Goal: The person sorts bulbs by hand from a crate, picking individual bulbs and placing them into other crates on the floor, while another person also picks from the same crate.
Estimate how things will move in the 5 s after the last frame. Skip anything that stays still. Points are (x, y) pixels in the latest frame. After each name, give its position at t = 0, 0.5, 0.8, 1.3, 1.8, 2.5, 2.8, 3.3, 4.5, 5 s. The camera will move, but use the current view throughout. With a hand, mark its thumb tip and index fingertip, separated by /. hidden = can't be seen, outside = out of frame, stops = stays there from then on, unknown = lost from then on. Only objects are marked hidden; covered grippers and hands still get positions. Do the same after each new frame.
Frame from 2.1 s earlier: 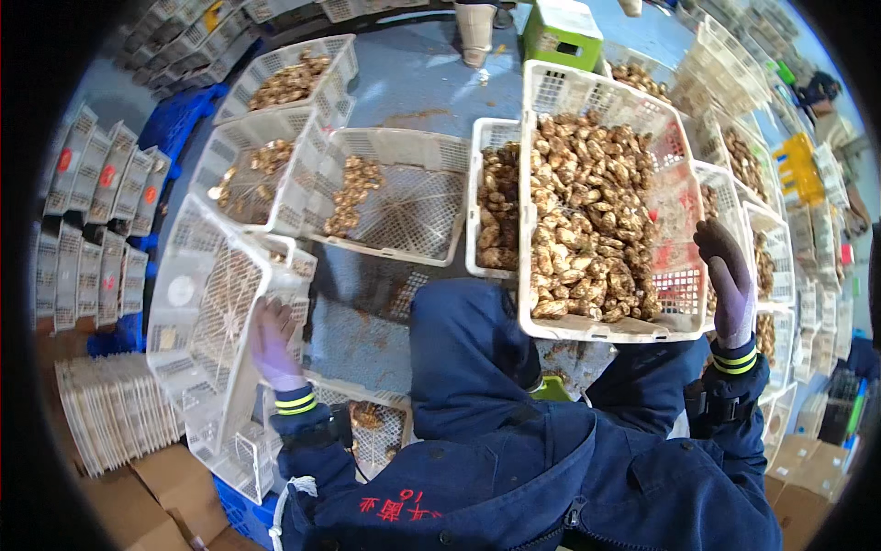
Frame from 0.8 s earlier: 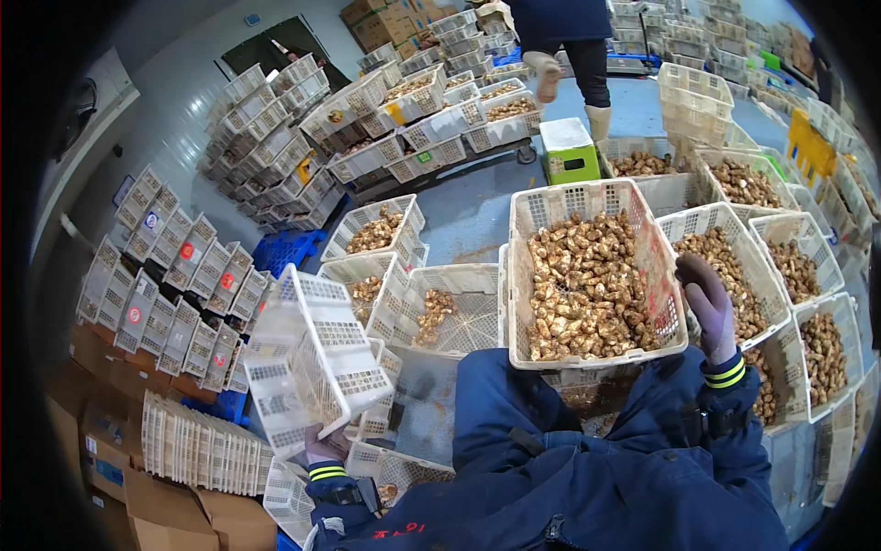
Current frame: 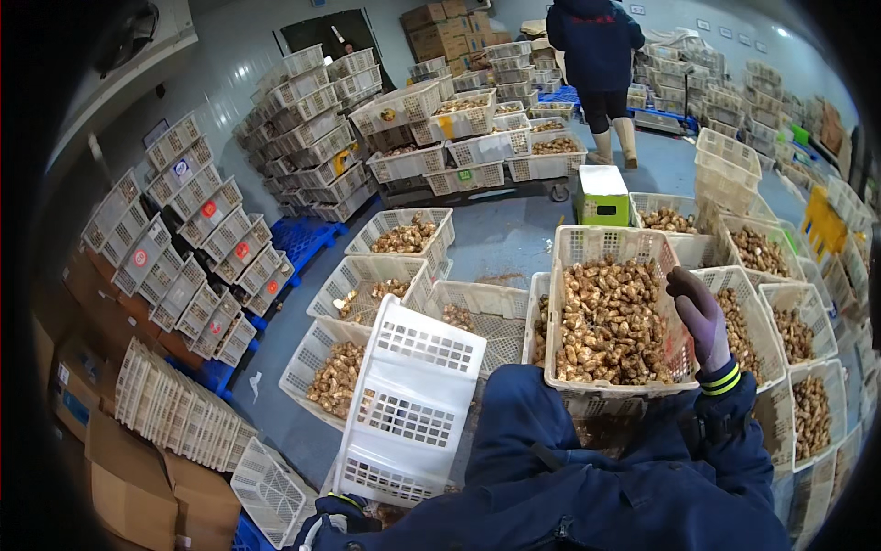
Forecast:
empty white plastic crate: (410, 402) (436, 409) (427, 419) (413, 413) (434, 426) (457, 417) stops
red-stained white crate of bulbs: (617, 311) (617, 311) (617, 311) (617, 311) (625, 319) (633, 330) (620, 331) (621, 333) (656, 302) (622, 328)
white crate with bulb scraps: (385, 512) (385, 512) (385, 512) (385, 512) (385, 512) (385, 512) hidden hidden (394, 503) (390, 480)
left hand: (371, 455)/(383, 449) (395, 458)/(400, 456) (425, 470)/(421, 469) (450, 446)/(448, 446) (483, 465)/(478, 467) (475, 391)/(471, 363) (476, 390)/(467, 373) (479, 390)/(468, 367) (378, 538)/(371, 545) (407, 468)/(405, 462)
right hand: (680, 298)/(677, 268) (632, 294)/(629, 265) (648, 306)/(646, 279) (702, 345)/(705, 328) (695, 362)/(713, 350) (699, 368)/(723, 351) (693, 370)/(717, 351) (692, 372)/(714, 352) (737, 350)/(742, 336) (750, 392)/(763, 387)

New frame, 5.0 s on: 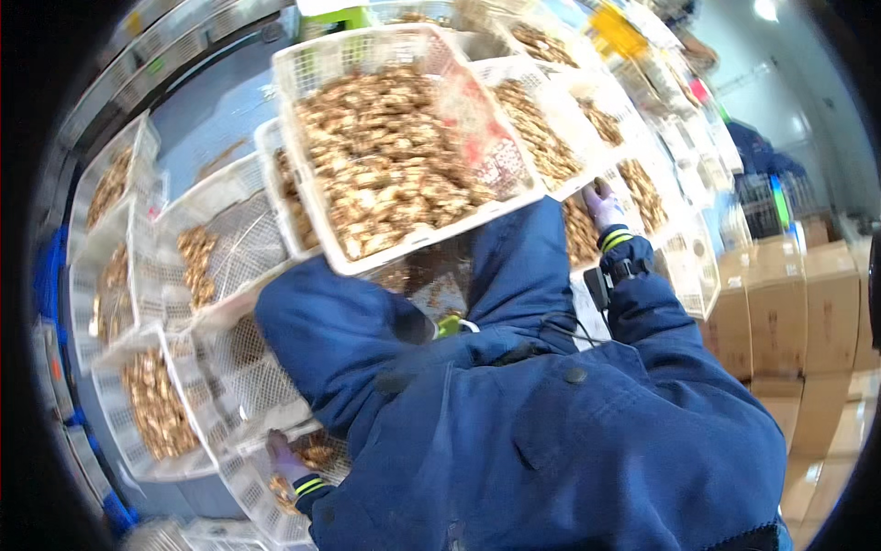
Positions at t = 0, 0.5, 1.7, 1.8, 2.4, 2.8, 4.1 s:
red-stained white crate of bulbs: (396, 149) (354, 156) (366, 140) (369, 143) (378, 146) (388, 143) (388, 143)
white plastic crate with yellow tag: hidden (659, 434) (662, 435) (659, 441) (650, 407) (626, 365) (662, 294)
left hand: (276, 435)/(268, 429) (318, 212)/(322, 191) (384, 215)/(373, 211) (391, 219)/(377, 216) (388, 217)/(383, 211) (407, 216)/(398, 208) (412, 215)/(409, 200)
right hand: (586, 187)/(596, 181) (612, 378)/(620, 382) (612, 408)/(614, 413) (613, 415)/(616, 421) (593, 403)/(597, 407) (588, 377)/(590, 374) (682, 317)/(682, 315)

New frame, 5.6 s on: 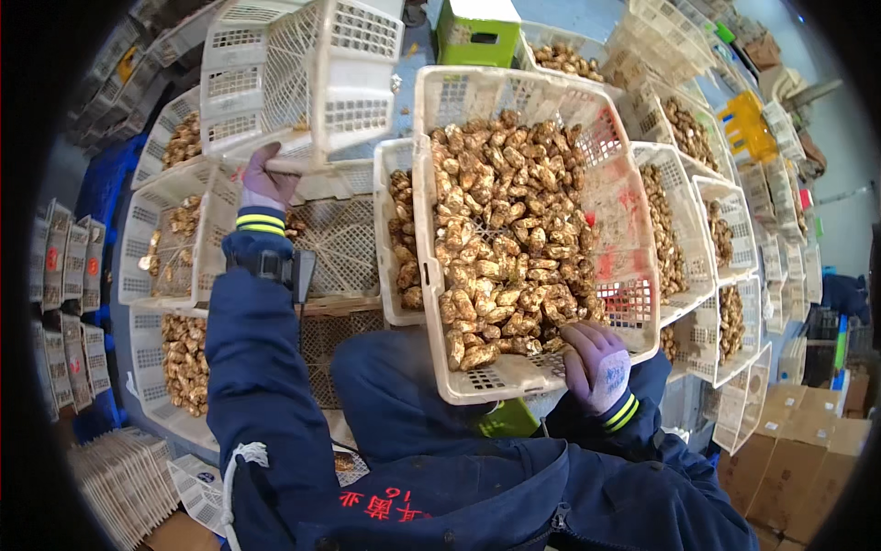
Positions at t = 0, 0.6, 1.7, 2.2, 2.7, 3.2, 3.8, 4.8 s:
red-stained white crate of bulbs: (530, 231) (515, 246) (515, 246) (510, 230) (525, 244) (513, 220) (521, 233) (521, 233)
white plastic crate with yellow tag: (296, 80) (327, 115) (342, 136) (332, 125) stops
handful of brown bulbs: hidden hidden hidden hidden hidden hidden (511, 182) (483, 147)
left hand: (270, 141)/(278, 135) (328, 137)/(327, 144) (340, 159)/(321, 142) (436, 257)/(425, 238) (436, 341)/(400, 295) (420, 247)/(411, 229) (514, 182)/(516, 164) (496, 131)/(501, 122)
right hand: (570, 356)/(570, 329) (569, 373)/(564, 346) (562, 369)/(562, 340) (628, 296)/(632, 280) (643, 352)/(647, 334) (619, 286)/(621, 279) (700, 222)/(694, 207) (666, 214)/(660, 202)

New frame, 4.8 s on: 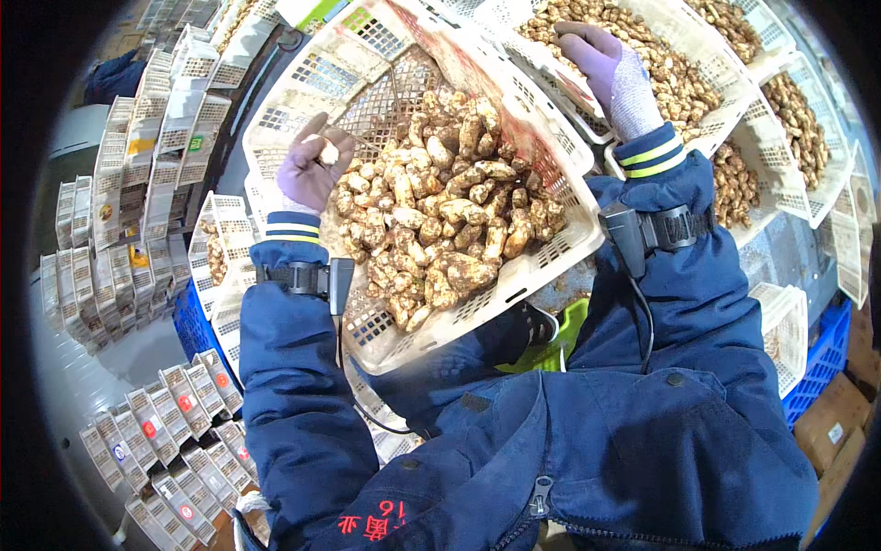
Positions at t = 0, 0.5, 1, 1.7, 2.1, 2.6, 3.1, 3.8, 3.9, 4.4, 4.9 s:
handful of brown bulbs: (328, 152) (370, 157) (349, 133) (366, 144) (371, 163) (378, 123) (401, 218) (385, 161) (388, 154) (365, 159) (359, 206)
left hand: (318, 137)/(330, 114) (362, 151)/(380, 116) (355, 107)/(356, 109) (355, 142)/(375, 113) (357, 166)/(371, 130) (373, 106)/(382, 93) (409, 233)/(434, 217) (389, 156)/(393, 144) (400, 153)/(392, 139) (380, 170)/(381, 154) (330, 193)/(358, 162)

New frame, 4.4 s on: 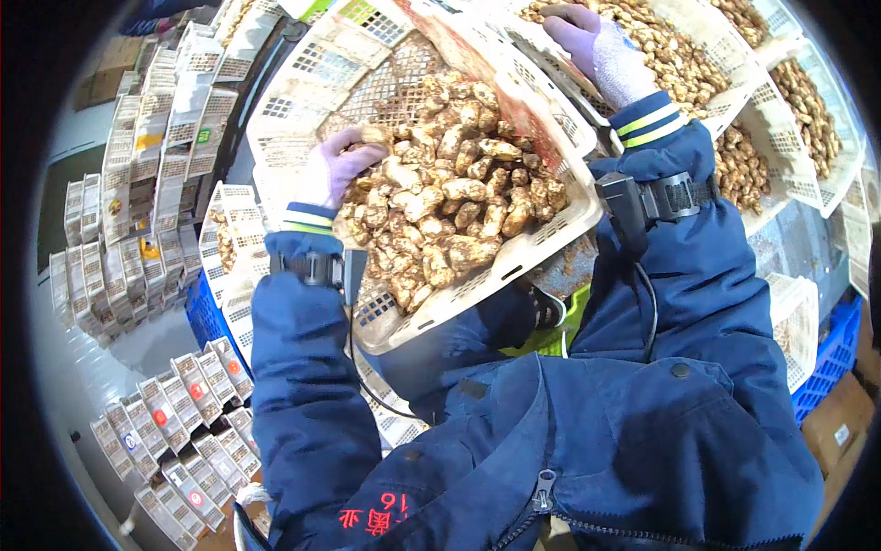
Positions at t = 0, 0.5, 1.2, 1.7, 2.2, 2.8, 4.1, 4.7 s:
handful of brown bulbs: (366, 141) (360, 185) (335, 163) (356, 162) (503, 163) (492, 139) (491, 136) (454, 130)
left hand: (380, 150)/(382, 135) (329, 173)/(357, 142) (360, 156)/(365, 146) (367, 146)/(373, 137) (497, 170)/(506, 142) (511, 154)/(493, 127) (488, 159)/(494, 126) (474, 146)/(467, 127)

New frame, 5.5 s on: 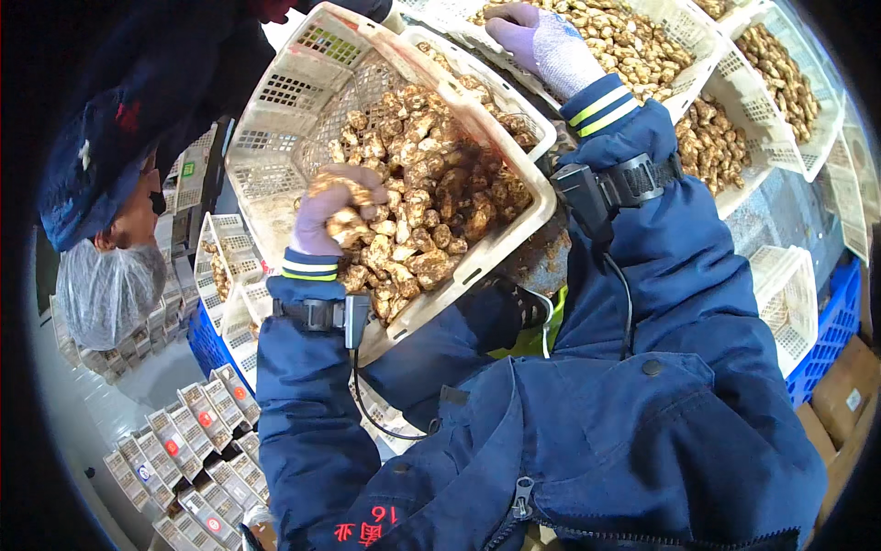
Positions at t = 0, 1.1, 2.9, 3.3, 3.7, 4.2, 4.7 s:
red-stained white crate of bulbs: (388, 171) (388, 171) (361, 202) (364, 203) (367, 201) (367, 196) (378, 193)
handful of brown bulbs: (347, 207) (353, 183) (248, 238) hidden hidden hidden hidden
single brown bulb: hidden hidden hidden hidden hidden (349, 267) (328, 270)
left hand: (345, 183)/(365, 163) (351, 160)/(368, 144) (239, 259)/(248, 256) (253, 233)/(252, 218) (330, 244)/(326, 225) (350, 282)/(343, 254) (337, 257)/(341, 237)
right hand: (491, 22)/(486, 25) (495, 24)/(488, 25) (479, 154)/(461, 131) (478, 151)/(464, 131) (463, 154)/(452, 136) stops

